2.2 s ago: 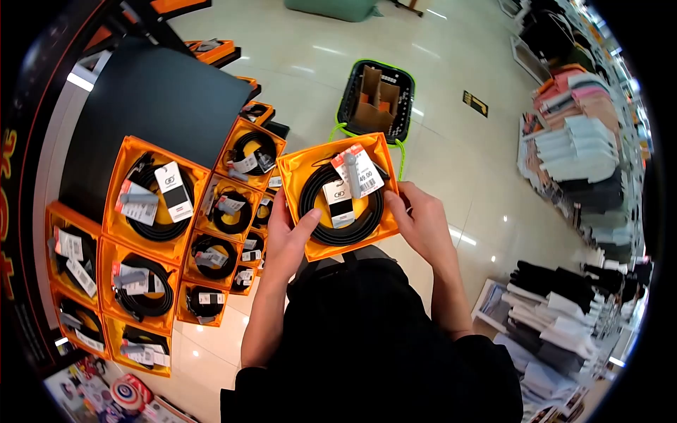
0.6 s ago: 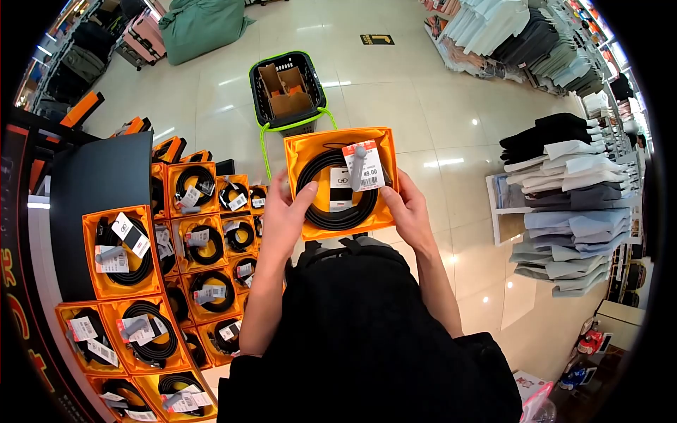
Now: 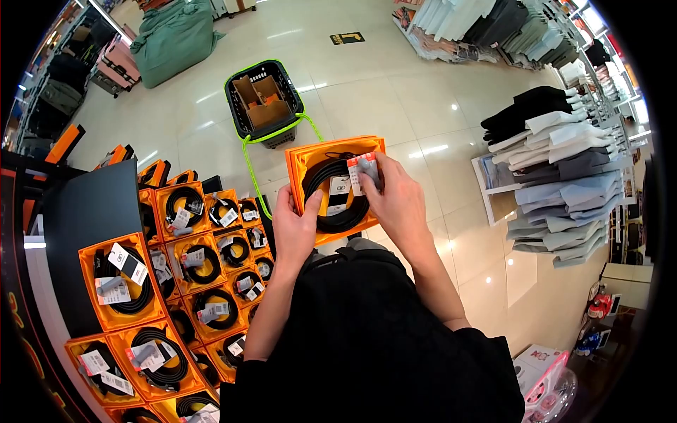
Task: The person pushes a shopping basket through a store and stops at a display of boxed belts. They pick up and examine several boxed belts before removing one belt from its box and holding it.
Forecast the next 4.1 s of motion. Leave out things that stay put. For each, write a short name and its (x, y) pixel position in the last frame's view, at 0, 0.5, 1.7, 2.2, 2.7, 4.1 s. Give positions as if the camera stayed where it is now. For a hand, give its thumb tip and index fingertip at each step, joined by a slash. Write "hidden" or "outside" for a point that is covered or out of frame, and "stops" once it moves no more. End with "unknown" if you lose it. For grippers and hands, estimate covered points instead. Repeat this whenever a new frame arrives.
orange box with coiled black belt: (336, 189) (345, 195) (410, 187) (349, 200) (262, 265) (268, 346)
left hand: (317, 193)/(306, 187) (328, 195)/(315, 187) (406, 184)/(407, 166) (327, 182)/(323, 184) (250, 257)/(246, 248) (277, 352)/(268, 347)
right hand: (364, 177)/(379, 156) (385, 174)/(383, 163) (426, 209)/(427, 192) (373, 209)/(372, 192) (303, 253)/(302, 229) (234, 308)/(229, 296)

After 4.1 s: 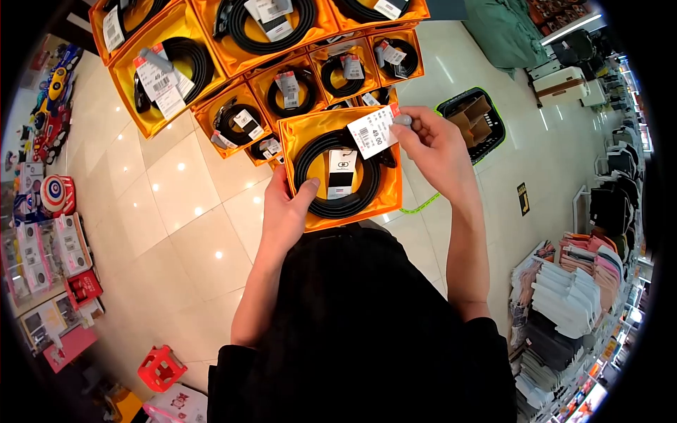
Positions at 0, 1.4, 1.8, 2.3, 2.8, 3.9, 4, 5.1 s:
orange box with coiled black belt: (340, 168) (337, 161) (346, 167) (363, 154) (451, 92) outside stops
black shopping basket with green handle: (472, 126) (472, 126) (472, 126) (472, 126) (472, 126) (472, 126) (472, 126) (465, 140)
left hand: (315, 179)/(309, 165) (308, 177)/(308, 156) (317, 172)/(310, 146) (345, 142)/(352, 117) (440, 96)/(458, 57) (447, 47)/(455, 33) (442, 88)/(452, 76) (429, 192)/(410, 179)
right hand: (398, 129)/(400, 121) (406, 185)/(430, 138) (397, 177)/(403, 149) (412, 167)/(417, 142) (486, 115)/(486, 103) (503, 59)/(497, 55) (488, 98)/(482, 97) (440, 215)/(445, 230)

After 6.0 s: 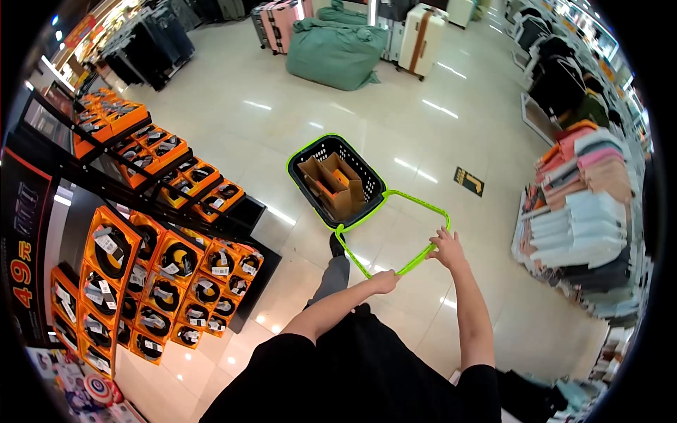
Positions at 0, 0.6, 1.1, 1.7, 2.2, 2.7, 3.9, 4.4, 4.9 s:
black shopping basket with green handle: (336, 182) (301, 141) (267, 121) (227, 108) (211, 100) (198, 100) (200, 100) (197, 93) (191, 88)
left hand: (400, 277)/(392, 279) (359, 160)/(354, 171) (322, 93)/(316, 108) (242, 91)/(234, 100) (224, 80)/(220, 89) (198, 86)/(198, 91) (237, 87)/(243, 89) (275, 85)/(281, 86) (228, 80)/(232, 83)
right hand: (428, 259)/(432, 241) (378, 139)/(378, 127) (336, 89)/(336, 83) (253, 82)/(262, 80) (229, 74)/(235, 74) (225, 69)/(226, 72) (238, 63)/(239, 62) (233, 60)/(233, 58) (198, 65)/(199, 65)

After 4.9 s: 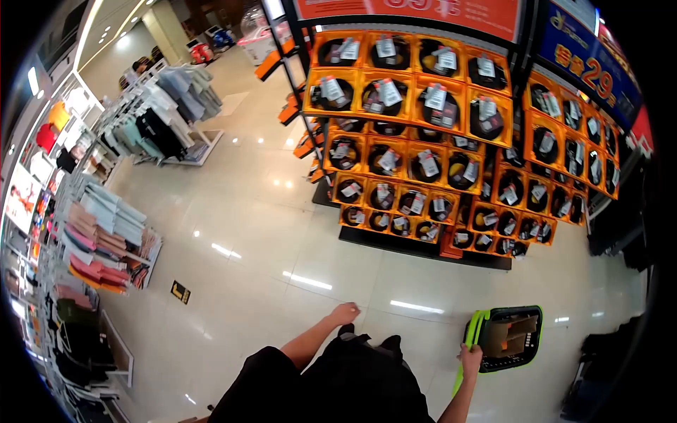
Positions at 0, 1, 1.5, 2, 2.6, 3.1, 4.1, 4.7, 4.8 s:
black shopping basket with green handle: (509, 338) (498, 330) (510, 338) (533, 359) (565, 327) (581, 293) (599, 236) (588, 198) (588, 191)
left hand: (361, 312)/(356, 311) (422, 347)/(428, 333) (437, 389)/(434, 370) outside/(460, 420) (529, 401)/(524, 393) (563, 368)/(555, 361) (603, 293)/(593, 291) (595, 248)/(586, 247) (594, 239)/(585, 239)
right hand: (465, 345)/(465, 348) (416, 373)/(419, 382) (432, 407)/(434, 411) outside (536, 408)/(538, 405) (568, 372)/(568, 371) (601, 296)/(602, 295) (595, 253)/(595, 257) (596, 241)/(596, 245)

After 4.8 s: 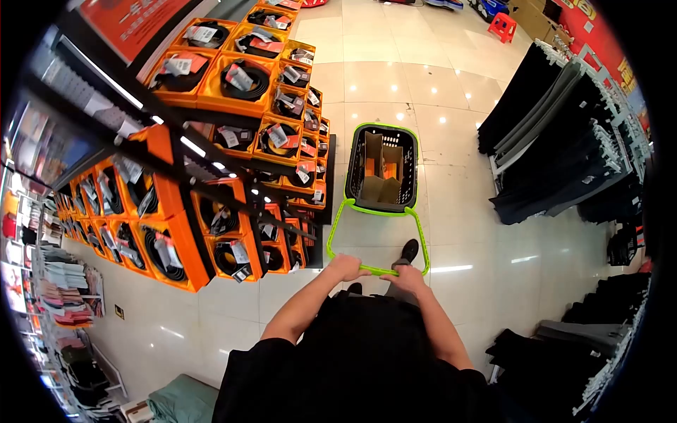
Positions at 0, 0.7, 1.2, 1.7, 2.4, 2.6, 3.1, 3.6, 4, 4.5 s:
black shopping basket with green handle: (383, 169) (402, 97) (382, 66) (365, 42) (341, 19) (327, 20) (292, 17) (265, 23) (240, 32) (217, 48)
left hand: (371, 276)/(354, 270) (437, 171)/(415, 179) (425, 121)/(416, 133) (423, 68)/(413, 82) (394, 25)/(390, 37) (384, 21)/(383, 32) (338, 15)/(335, 24) (310, 10)/(309, 18) (279, 23)/(277, 32) (255, 27)/(254, 36)
right hand: (382, 278)/(398, 278) (443, 172)/(449, 172) (432, 111)/(439, 110) (429, 71)/(431, 67) (396, 26)/(396, 23) (387, 21)/(384, 17) (342, 13)/(343, 12) (308, 7)/(307, 8) (280, 20)/(281, 20) (258, 27)/(257, 26)

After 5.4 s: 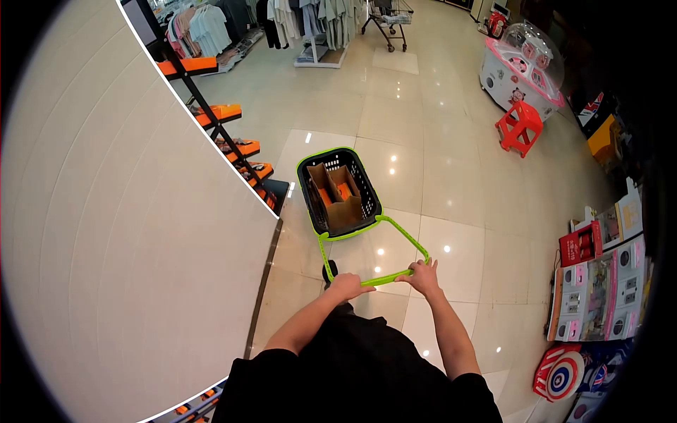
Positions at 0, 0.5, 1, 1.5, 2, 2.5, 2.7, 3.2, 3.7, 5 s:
black shopping basket with green handle: (338, 194) (315, 135) (314, 103) (300, 89) (291, 89) (300, 101) (301, 110) (291, 135) (290, 133) (297, 74)
left hand: (374, 291)/(352, 289) (311, 216)/(301, 215) (297, 166)/(293, 169) (286, 143)/(283, 145) (273, 141)/(271, 142) (289, 170)/(276, 173) (290, 183)/(274, 188) (261, 215)/(259, 214) (251, 205)/(248, 205) (352, 82)/(347, 97)
right hand: (395, 280)/(411, 271) (335, 210)/(354, 210) (326, 154)/(343, 158) (312, 131)/(330, 136) (292, 134)/(310, 141) (303, 167)/(321, 173) (304, 182)/(321, 185) (282, 220)/(295, 220) (269, 215)/(284, 215) (368, 71)/(370, 70)

